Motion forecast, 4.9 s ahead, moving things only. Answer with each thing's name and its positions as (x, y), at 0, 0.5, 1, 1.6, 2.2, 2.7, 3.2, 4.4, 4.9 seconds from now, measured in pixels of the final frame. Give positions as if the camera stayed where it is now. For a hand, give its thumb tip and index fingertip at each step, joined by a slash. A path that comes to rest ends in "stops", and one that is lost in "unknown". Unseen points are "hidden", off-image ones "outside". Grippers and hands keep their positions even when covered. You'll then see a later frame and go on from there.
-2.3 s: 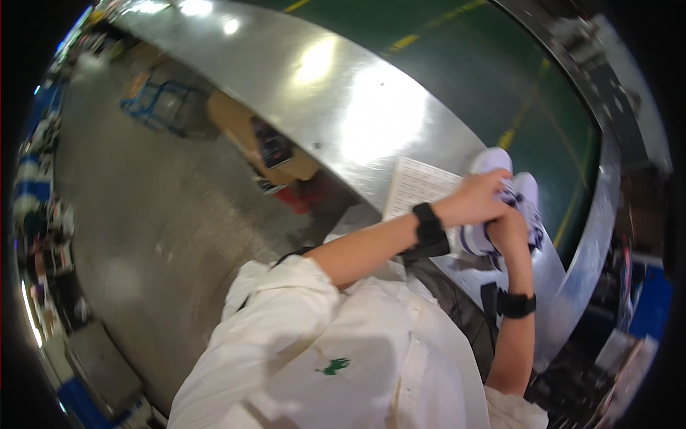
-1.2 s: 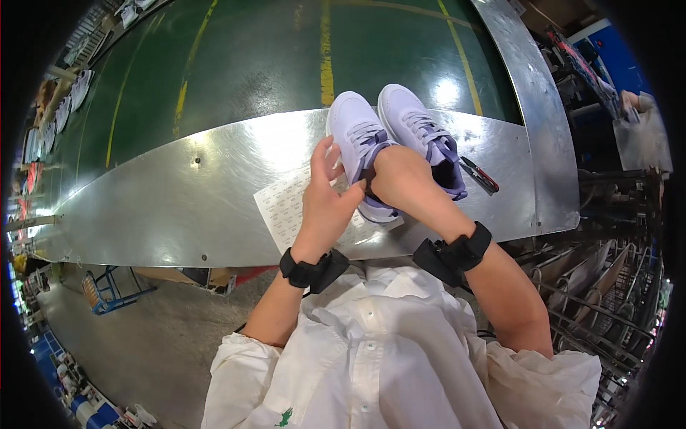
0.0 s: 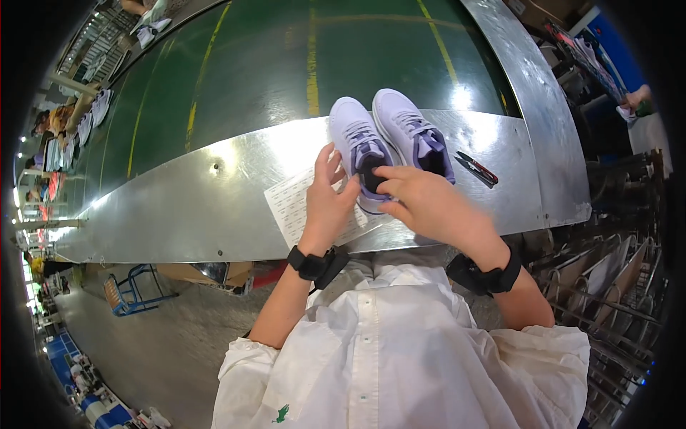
pair of lavender sneakers: (388, 145) (404, 138) (414, 146) (353, 147) (342, 5) (288, 4) stops
white sticker sheet: (309, 207) (309, 207) (309, 207) (321, 203) (330, 195) (320, 187) (328, 182) (327, 201) (332, 197)
left hand: (358, 179)/(332, 144) (353, 180)/(328, 148) (355, 178)/(333, 147) (322, 225)/(317, 204) (332, 226)/(323, 205) (344, 217)/(334, 194) (334, 208)/(324, 187) (302, 200)/(293, 181) (308, 198)/(293, 178)
right hand: (387, 206)/(387, 190) (375, 211)/(381, 197) (420, 207)/(419, 190) (393, 214)/(387, 180) outside (335, 62)/(329, 54) (373, 185)/(361, 168) (366, 192)/(359, 184) (367, 191)/(360, 184)

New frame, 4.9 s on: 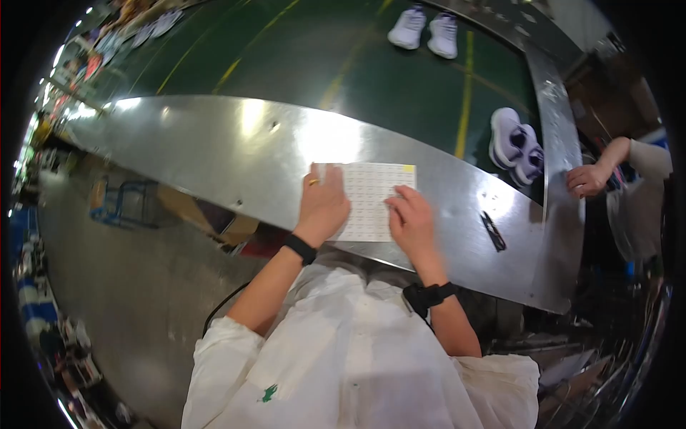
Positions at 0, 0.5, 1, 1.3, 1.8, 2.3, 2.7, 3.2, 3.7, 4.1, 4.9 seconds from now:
pair of lavender sneakers: (517, 146) (512, 140) (479, 157) (455, 180) (461, 184) (461, 184) (461, 184) (461, 184) (459, 182) stops
left hand: (338, 193)/(334, 170) (334, 197)/(329, 171) (337, 196)/(331, 171) (336, 196)/(332, 171) (332, 200)/(329, 175) (333, 199)/(330, 174) (332, 195)/(325, 170) (429, 194)/(433, 167) (446, 170)/(443, 138) (452, 164)/(444, 135) (444, 190)/(430, 150)
right hand: (394, 210)/(391, 201) (503, 157)/(514, 146) (477, 186)/(492, 174) (454, 215)/(467, 198) (398, 182)/(394, 172) (394, 177)/(395, 175) (453, 205)/(454, 199) (460, 214)/(462, 209) (455, 203)/(458, 202) (455, 188)/(452, 183) (449, 196)/(453, 196)

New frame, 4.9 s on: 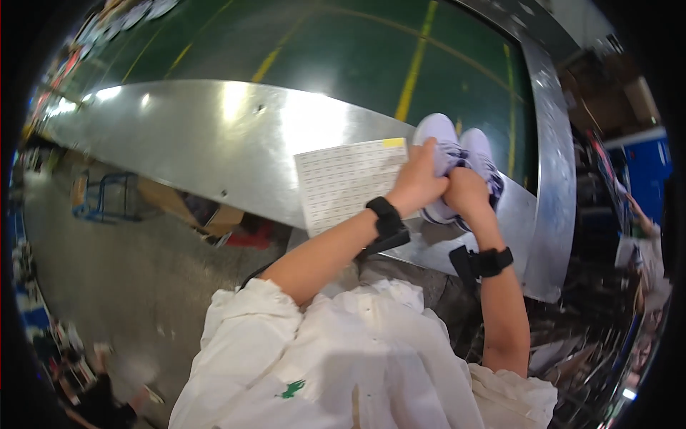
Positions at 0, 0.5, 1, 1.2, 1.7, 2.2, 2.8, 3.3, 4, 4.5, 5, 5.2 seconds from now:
pair of lavender sneakers: (457, 167) (462, 169) (461, 169) (462, 168) (466, 174) (473, 176) (472, 181) (458, 174) (484, 192) (484, 183) (476, 113) (458, 54)
left hand: (443, 179)/(428, 137) (425, 189)/(416, 145) (427, 187)/(425, 144) (427, 186)/(430, 145) (433, 179)/(436, 144) (427, 185)/(423, 153) (426, 197)/(424, 162) (322, 204)/(323, 184) (306, 198)/(311, 178) (302, 197)/(306, 177) (316, 205)/(317, 187) (318, 212)/(318, 192)
right hand: (446, 185)/(450, 185) (432, 190)/(441, 192) (423, 191)/(438, 187) (426, 190)/(438, 186) (439, 190)/(442, 185) (428, 223)/(437, 208) (460, 223)/(475, 197) (442, 228)/(455, 202) (430, 243)/(442, 224) (428, 238)/(441, 217) (470, 119)/(474, 123) (472, 43)/(469, 49)

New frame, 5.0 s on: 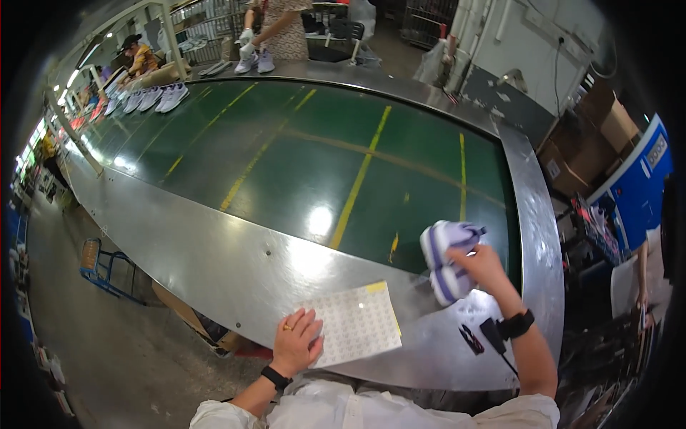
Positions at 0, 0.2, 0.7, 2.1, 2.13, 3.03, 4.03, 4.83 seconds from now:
pair of lavender sneakers: (450, 257) (436, 182) (414, 147) (401, 171) stops
pair of lavender sneakers: hidden hidden hidden (570, 269) (570, 269) (570, 269) (438, 310) (443, 307)
white sticker sheet: (352, 324) (346, 327) (334, 313) (351, 346) (351, 347) (346, 334) stops
left hand: (317, 338)/(318, 323) (318, 343)/(318, 327) (330, 342)/(328, 325) (314, 306)/(312, 306) (314, 307)/(312, 307) (291, 303)/(291, 295) (297, 303)/(296, 294) (350, 326)/(349, 306)
right hand: (448, 255)/(454, 254) (453, 168)/(451, 173) (413, 180)/(409, 173) (400, 314)/(400, 313) (400, 315)/(399, 313) (470, 280)/(479, 267) (439, 334)/(451, 319) (373, 302)/(372, 295)

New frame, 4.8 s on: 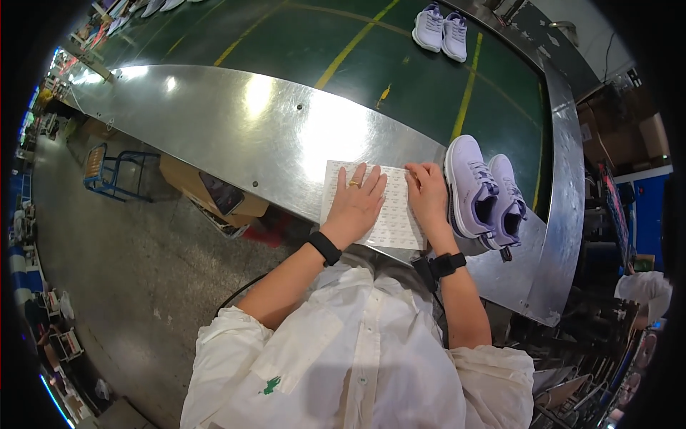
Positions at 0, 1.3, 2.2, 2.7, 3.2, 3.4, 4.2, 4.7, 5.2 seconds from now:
pair of lavender sneakers: (486, 194) (486, 194) (486, 205) (480, 199) (480, 197) (481, 198) (483, 202) (463, 215) (475, 215)
white sticker sheet: (377, 206) (382, 192) stops
small white sticker: hidden (498, 223) (467, 229) hidden hidden hidden hidden hidden hidden
left hand: (381, 199)/(383, 176) (388, 179)/(396, 158) (465, 218)/(469, 179) (453, 214)/(451, 177) (446, 217)/(442, 178) (447, 218)/(444, 179) (454, 213)/(450, 179) (427, 223)/(427, 192) (473, 231)/(480, 221)
right hand: (409, 176)/(409, 168) (501, 223)/(503, 218) (471, 231)/(472, 229) (462, 217)/(465, 215) (449, 218)/(457, 215) (448, 219)/(457, 216) (502, 239)/(507, 227) (478, 260)/(482, 254) (507, 242)/(508, 235)

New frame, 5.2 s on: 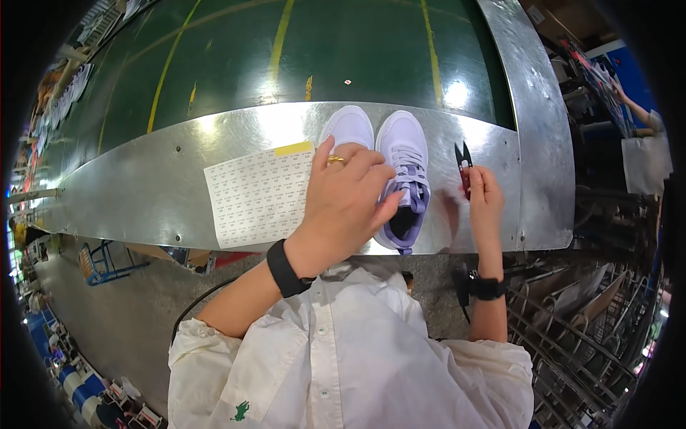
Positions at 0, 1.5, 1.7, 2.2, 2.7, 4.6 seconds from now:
black and red thread snips: (464, 168) (431, 182) (427, 185) stops
right hand: (465, 172)/(465, 163) (419, 183)/(426, 179) (424, 187)/(431, 185) (420, 189)/(425, 189) (416, 187)/(423, 188) (413, 186)/(424, 186)

